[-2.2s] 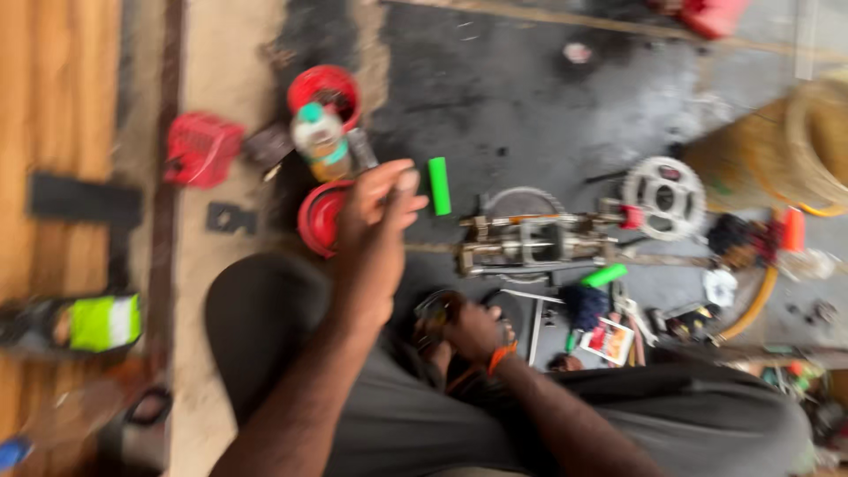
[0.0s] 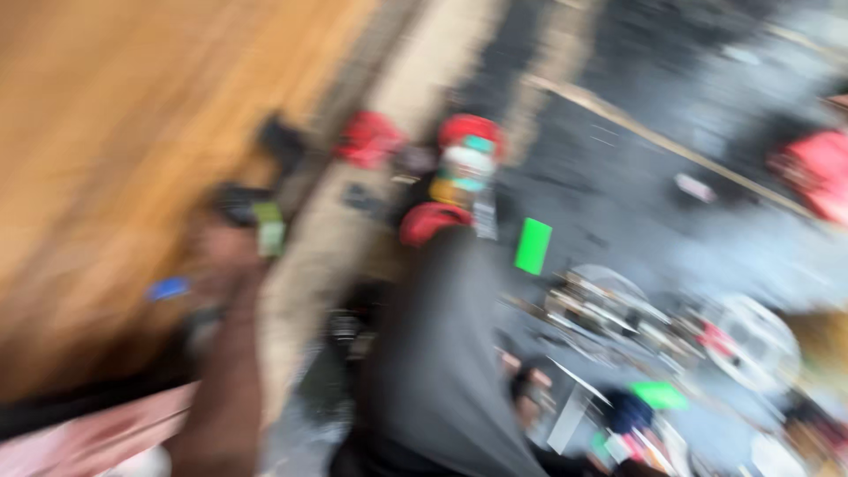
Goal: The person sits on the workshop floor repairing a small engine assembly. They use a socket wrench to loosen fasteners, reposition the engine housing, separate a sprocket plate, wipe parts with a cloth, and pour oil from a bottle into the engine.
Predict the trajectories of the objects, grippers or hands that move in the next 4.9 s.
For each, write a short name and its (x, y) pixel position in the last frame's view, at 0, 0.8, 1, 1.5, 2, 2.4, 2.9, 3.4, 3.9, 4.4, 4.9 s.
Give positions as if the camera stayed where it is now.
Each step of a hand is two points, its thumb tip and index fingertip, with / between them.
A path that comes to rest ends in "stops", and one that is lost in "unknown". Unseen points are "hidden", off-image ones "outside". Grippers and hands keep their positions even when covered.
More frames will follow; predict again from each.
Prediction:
black oil bottle with green label: (252, 220) outside outside outside (805, 474) (799, 472) (780, 465) (773, 451) (664, 432) (635, 450) (618, 438)
black oil bottle cap: hidden outside outside outside (820, 437) (803, 433) (805, 431) (817, 428) (640, 391) (598, 395) hidden
left hand: (255, 208)/(204, 211) outside outside (806, 417)/(765, 366) (593, 358)/(600, 308) (599, 358)/(596, 309) (511, 134)/(552, 199) (372, 278)/(342, 291) (621, 381)/(668, 332) (570, 433)/(607, 409) (601, 416)/(594, 365)
right hand: (585, 470)/(590, 465) (664, 400)/(836, 430) (717, 464)/(843, 455) outside (706, 471)/outside (704, 472)/outside (703, 469)/(768, 470) (706, 464)/(772, 470) (618, 474)/(659, 431) (564, 476)/(597, 417) (554, 464)/(589, 409)

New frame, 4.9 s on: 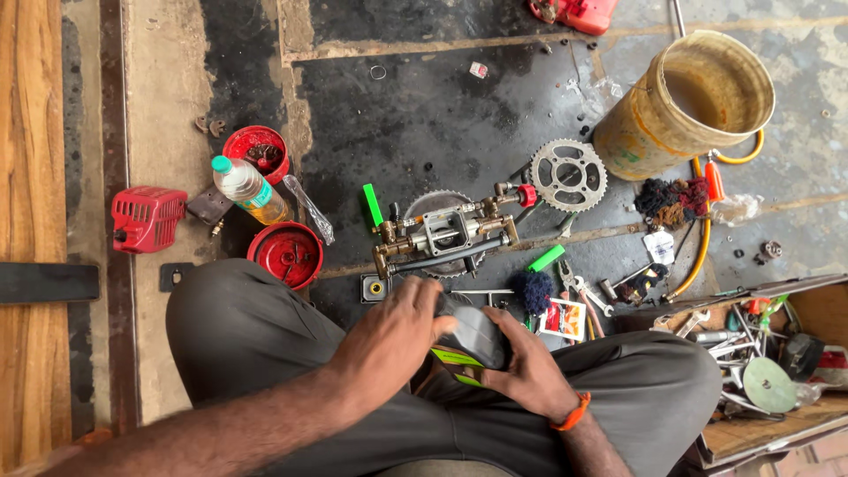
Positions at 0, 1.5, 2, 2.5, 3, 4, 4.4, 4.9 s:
black oil bottle with green label: (464, 339) (467, 341) (513, 315) (589, 294) (589, 288) (561, 249) (527, 247) (525, 240)
black oil bottle cap: hidden (454, 306) (357, 144) (368, 240) (358, 237) stops
left hand: (459, 324)/(435, 286) (442, 362)/(438, 313) (357, 145)/(362, 150) (347, 228)/(348, 230) (385, 185)/(360, 208) (459, 270)/(444, 199) (460, 265)/(445, 205) (466, 262)/(450, 207)
right hand: (479, 378)/(484, 313) (479, 375)/(476, 315) (524, 351)/(534, 293) (578, 319)/(620, 286) (575, 311)/(622, 279) (562, 289)/(585, 221) (538, 282)/(540, 219) (542, 270)/(533, 210)

